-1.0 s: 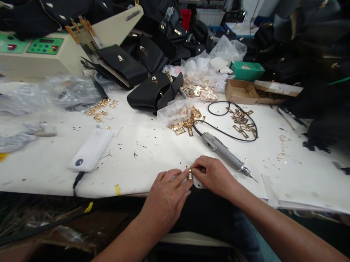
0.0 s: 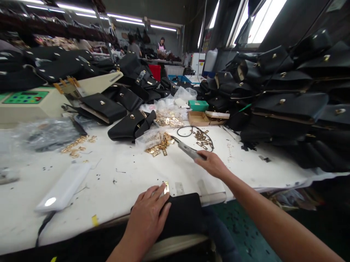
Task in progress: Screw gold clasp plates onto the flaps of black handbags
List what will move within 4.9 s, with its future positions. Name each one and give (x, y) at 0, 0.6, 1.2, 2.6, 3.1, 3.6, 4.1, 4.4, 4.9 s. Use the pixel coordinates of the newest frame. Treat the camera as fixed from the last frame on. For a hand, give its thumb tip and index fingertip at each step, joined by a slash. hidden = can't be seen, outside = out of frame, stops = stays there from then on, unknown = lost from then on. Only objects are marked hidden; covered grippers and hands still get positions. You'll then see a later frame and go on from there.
gray electric screwdriver: (190, 151) (208, 147) (205, 148) (170, 154) (170, 154) (158, 159) (190, 140) (198, 146) (196, 147)
black handbag with beige lining: (172, 226) (173, 230) (173, 230) (172, 237) (172, 237) (172, 235) (172, 237) (172, 234) (171, 234)
right hand: (196, 160)/(194, 156) (197, 148)/(199, 150) (195, 149)/(196, 151) (159, 160)/(162, 165) (158, 162)/(162, 171) (148, 171)/(156, 176) (178, 144)/(182, 153) (187, 146)/(190, 153) (186, 147)/(188, 153)

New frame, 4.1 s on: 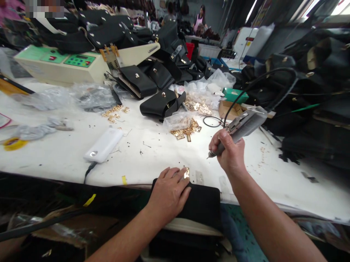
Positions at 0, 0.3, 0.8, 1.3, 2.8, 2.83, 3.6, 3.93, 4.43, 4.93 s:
gray electric screwdriver: (240, 130) (237, 139) (233, 139) (222, 144) (215, 151) (215, 151) (216, 150) (220, 149) (213, 146) (204, 149)
right hand: (219, 132)/(218, 142) (222, 136)/(221, 145) (219, 137)/(218, 144) (204, 145)/(206, 152) (199, 153)/(197, 164) (199, 153)/(197, 164) (199, 153)/(197, 167) (203, 150)/(201, 163) (197, 148)/(196, 160) (185, 154)/(189, 164)

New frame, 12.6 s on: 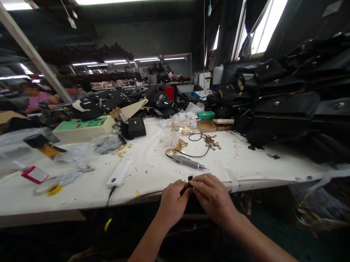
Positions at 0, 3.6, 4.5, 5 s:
black handbag with beige lining: (191, 222) hidden (190, 194) (188, 203)
gold clasp plate: hidden (184, 145) (186, 143) (183, 168)
right hand: (197, 191)/(188, 185) (185, 147)/(185, 144) (186, 143)/(185, 146) (183, 165)/(183, 169)

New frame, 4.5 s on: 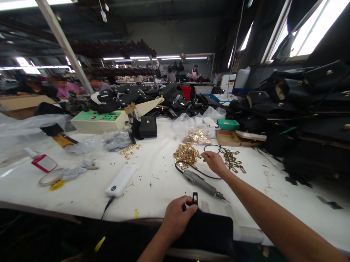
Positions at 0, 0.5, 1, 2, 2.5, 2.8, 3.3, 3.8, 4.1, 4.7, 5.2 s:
black handbag with beige lining: (203, 237) (199, 253) (197, 257) (199, 251) (198, 252) (197, 255) outside outside outside outside (194, 261)
gold clasp plate: (202, 156) (197, 194) (196, 198) (196, 196) (197, 195) (199, 197) (201, 253) (199, 210) (197, 205) (196, 204) (197, 203)
left hand: (195, 206)/(196, 207) (196, 201)/(197, 206) (196, 202)/(198, 200) (195, 197)/(198, 200) (197, 197)/(199, 199) (199, 199)/(202, 199) outside (196, 223)/(196, 218) (195, 217)/(196, 217) (195, 216)/(198, 215) (195, 215)/(197, 213)
right hand: (202, 156)/(200, 159) (197, 190)/(197, 196) (196, 195)/(195, 198) (199, 196)/(195, 196) (201, 199)/(194, 195) (202, 196)/(198, 198) (203, 242)/(200, 246) (199, 205)/(198, 208) (198, 200)/(196, 203) (199, 204)/(196, 198) (200, 206)/(196, 199)

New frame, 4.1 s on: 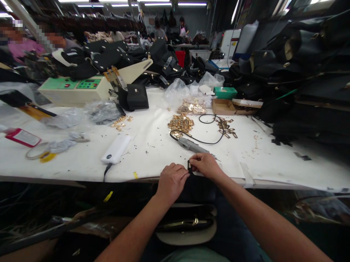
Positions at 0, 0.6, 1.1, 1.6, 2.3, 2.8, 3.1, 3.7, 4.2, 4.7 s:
black handbag with beige lining: (188, 208) (187, 207) (187, 203) (187, 205) (188, 205) (187, 204) (188, 205) (193, 190) (196, 186) (195, 189)
right hand: (191, 162)/(189, 164) (192, 164)/(189, 161) (193, 166)/(189, 162) (191, 165)/(189, 163) (193, 166)/(189, 163) (194, 168)/(189, 163) (193, 166)/(189, 163) (206, 150)/(203, 149) (233, 135)/(234, 135) (228, 133)/(227, 132)

